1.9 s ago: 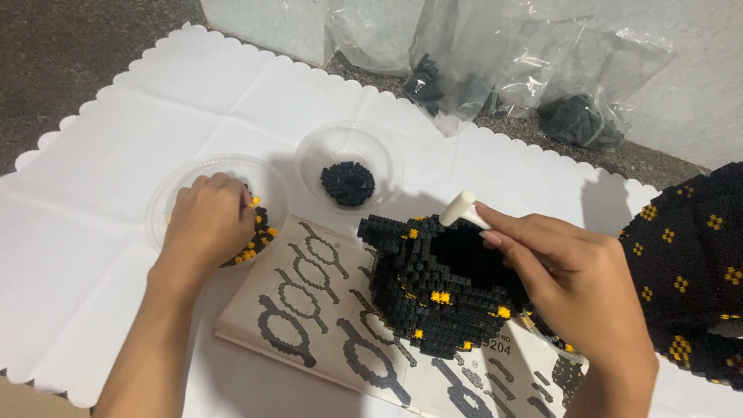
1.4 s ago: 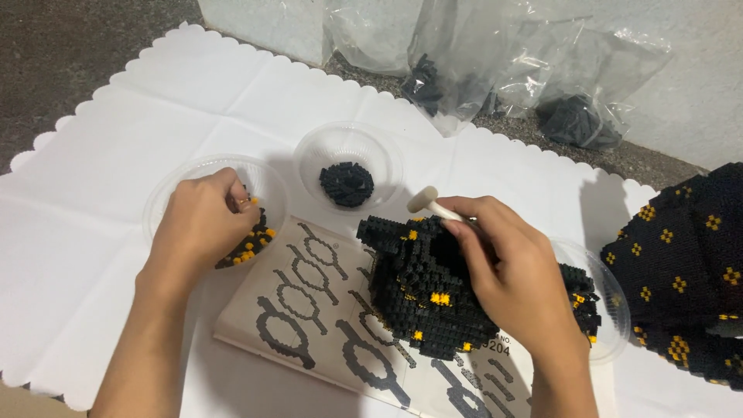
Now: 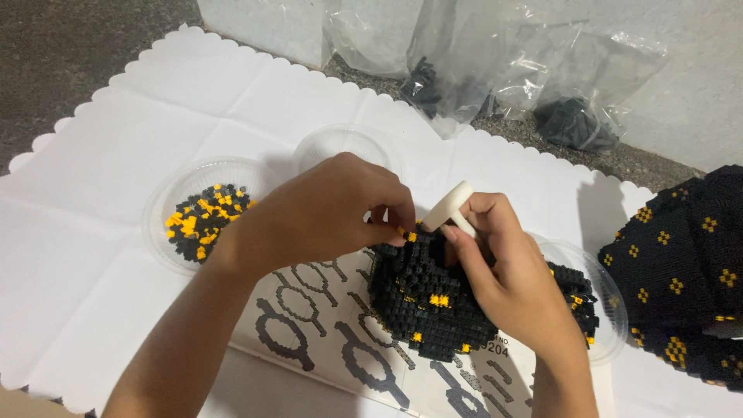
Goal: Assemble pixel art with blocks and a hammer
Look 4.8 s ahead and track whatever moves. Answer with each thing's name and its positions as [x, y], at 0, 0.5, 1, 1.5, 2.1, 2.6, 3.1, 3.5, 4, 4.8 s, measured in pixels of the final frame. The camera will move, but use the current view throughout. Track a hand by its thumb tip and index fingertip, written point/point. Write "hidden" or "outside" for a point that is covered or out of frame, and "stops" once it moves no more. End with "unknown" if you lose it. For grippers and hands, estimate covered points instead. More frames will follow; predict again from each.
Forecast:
small white hammer: [450, 209] [502, 189] [542, 263] [591, 271] [537, 302] [548, 298] [634, 301] [569, 297] [578, 298] [569, 307]
tiny yellow block: hidden hidden hidden hidden hidden hidden hidden hidden [333, 298] [366, 312]
left hand: [402, 240]/[405, 236] [397, 240]/[407, 238] [396, 236]/[405, 239] [402, 239]/[405, 239] [401, 235]/[403, 237] [400, 238]/[401, 240] [399, 235]/[404, 240] [398, 233]/[404, 238] [325, 301]/[336, 292] [523, 287]/[520, 273]
right hand: [455, 232]/[456, 227] [508, 216]/[484, 209] [562, 297]/[547, 274] [604, 307]/[591, 286] [581, 342]/[554, 300] [579, 331]/[565, 304] [627, 327]/[628, 309] [578, 320]/[578, 308] [573, 320]/[580, 304] [571, 325]/[562, 310]

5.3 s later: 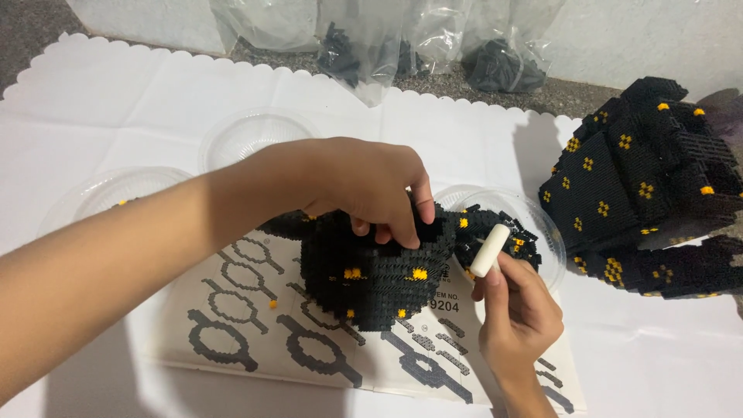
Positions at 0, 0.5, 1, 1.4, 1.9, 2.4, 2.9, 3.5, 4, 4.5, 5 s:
small white hammer: [490, 252] [483, 252] [482, 253] [477, 252] [477, 252] [476, 252] stops
left hand: [414, 248]/[422, 230] [418, 244]/[430, 229] [424, 255]/[431, 226] [426, 252]/[430, 226] [417, 257]/[425, 227] [408, 261]/[427, 224] [410, 261]/[418, 247] [414, 260]/[417, 253] [402, 241]/[410, 247] [396, 236]/[398, 232] [410, 261]/[404, 221]
right hand: [494, 269]/[488, 255] [487, 268]/[480, 254] [484, 269]/[481, 255] [481, 266]/[477, 253] [481, 267]/[476, 251] [480, 268]/[475, 252] stops

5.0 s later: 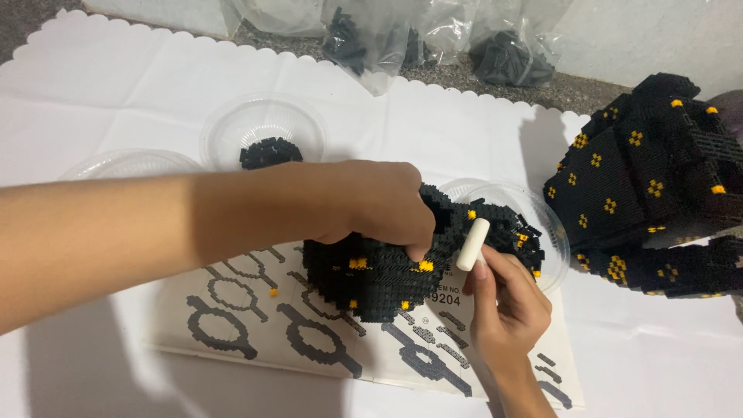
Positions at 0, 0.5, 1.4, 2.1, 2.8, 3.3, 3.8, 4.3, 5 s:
small white hammer: [474, 246] [470, 248] [472, 246] [472, 246] [472, 246] [473, 245] [475, 246] [484, 240] [495, 234]
left hand: [414, 253]/[407, 212] [410, 240]/[422, 241] [414, 247]/[415, 249] [417, 251]/[408, 237] [425, 254]/[416, 219] [411, 250]/[410, 238] [422, 254]/[407, 240] [395, 247]/[426, 220] [389, 250]/[403, 253]
right hand: [478, 263]/[474, 247] [476, 264]/[472, 248] [479, 263]/[473, 248] [478, 265]/[474, 247] [476, 263]/[474, 245] [478, 263]/[474, 245] [479, 264]/[475, 246] [486, 261]/[480, 246] [493, 259]/[497, 240]

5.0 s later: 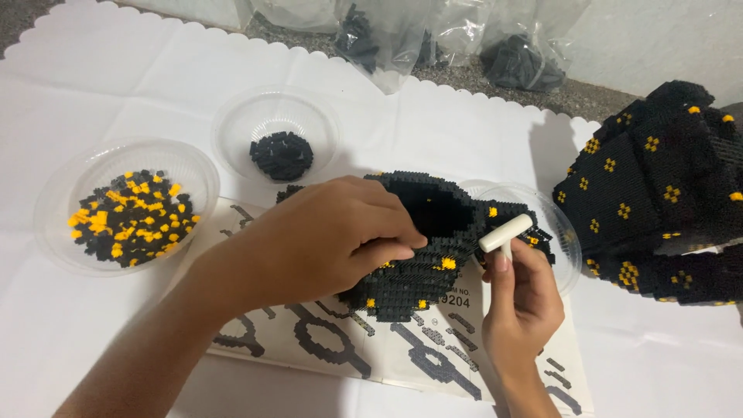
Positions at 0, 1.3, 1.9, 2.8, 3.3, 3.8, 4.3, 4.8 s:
small white hammer: [505, 236] [504, 248] [508, 248] [511, 248] [498, 251] [544, 257] [507, 276] [531, 274]
hollow black and yellow block head with ears: [406, 253] [406, 253] [400, 257] [405, 245] [405, 234] [406, 236] [405, 250] [408, 272]
left hand: [407, 247]/[419, 252] [430, 235]/[433, 236] [451, 251]/[455, 240] [426, 236]/[461, 206] [437, 213]/[463, 185] [443, 221]/[439, 182] [365, 201]/[396, 179] [354, 284]/[373, 199]
right hand: [503, 260]/[508, 242] [504, 269]/[501, 253] [507, 270]/[504, 255] [513, 269]/[509, 255] [501, 271]/[497, 258] [523, 263]/[498, 265] [410, 304]/[475, 255] [446, 336]/[488, 315]

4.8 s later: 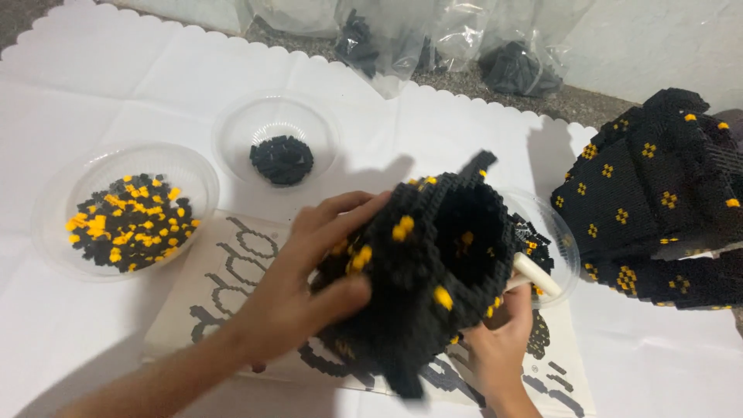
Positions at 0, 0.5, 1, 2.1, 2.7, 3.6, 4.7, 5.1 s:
small white hammer: [534, 275] [512, 253] [497, 246] [436, 402] [380, 401] [531, 299] [432, 226] [434, 224]
hollow black and yellow block head with ears: [416, 273] [419, 296] [450, 335] [392, 255] [396, 262] [381, 269] [395, 309] [395, 310]
tiny yellow block: [289, 301] [289, 301] [289, 301] [289, 301] [289, 301] hidden [346, 258] [344, 258]
left hand: [368, 284]/[383, 202] outside/[391, 342] outside [360, 211]/[375, 167] [352, 156]/[379, 183] [283, 319]/[299, 293] [340, 273]/[345, 269] [326, 258]/[324, 267]
right hand: [451, 337]/[492, 316] [460, 368]/[489, 353] [470, 339]/[502, 331] [364, 388]/[400, 400] [341, 394]/[360, 405] [419, 324]/[447, 254] [383, 269]/[368, 250] [377, 260]/[360, 253]

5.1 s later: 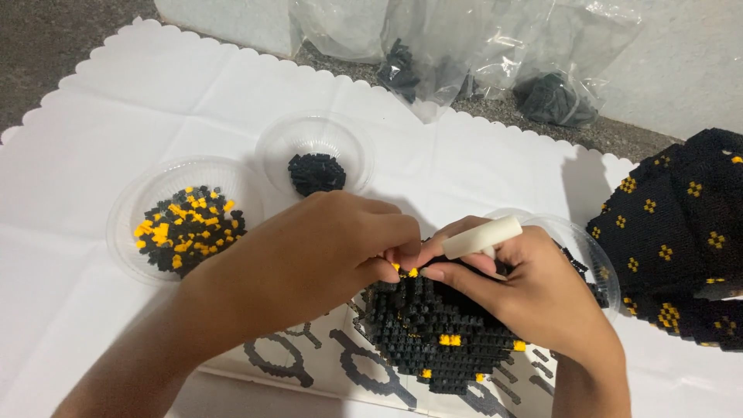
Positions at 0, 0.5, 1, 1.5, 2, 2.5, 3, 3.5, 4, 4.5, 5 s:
small white hammer: [483, 238] [479, 235] [477, 235] [476, 234] [475, 235] [476, 235] [498, 245] [514, 212] [501, 229] [523, 208] [525, 211]
hollow black and yellow block head with ears: [441, 318] [442, 318] [441, 318] [441, 318] [439, 318] [440, 317] [442, 310] [439, 286] [436, 280] [446, 269] [447, 284]
left hand: [383, 264]/[383, 272] [392, 267]/[381, 271] [394, 266]/[387, 271] [398, 262]/[382, 272] [393, 268]/[383, 271] [394, 264]/[389, 270] [394, 276]/[383, 281] [378, 225]/[413, 229] [384, 220]/[376, 232] [390, 218]/[402, 222] [400, 236]/[413, 237]
right hand: [426, 269]/[410, 262] [426, 268]/[410, 260] [424, 267]/[456, 289] [425, 268]/[408, 258] [424, 266]/[495, 275] [424, 265]/[487, 279] [452, 353]/[518, 281] [448, 291]/[531, 263] [425, 289]/[497, 261] [441, 273]/[495, 240] [448, 278]/[515, 250]

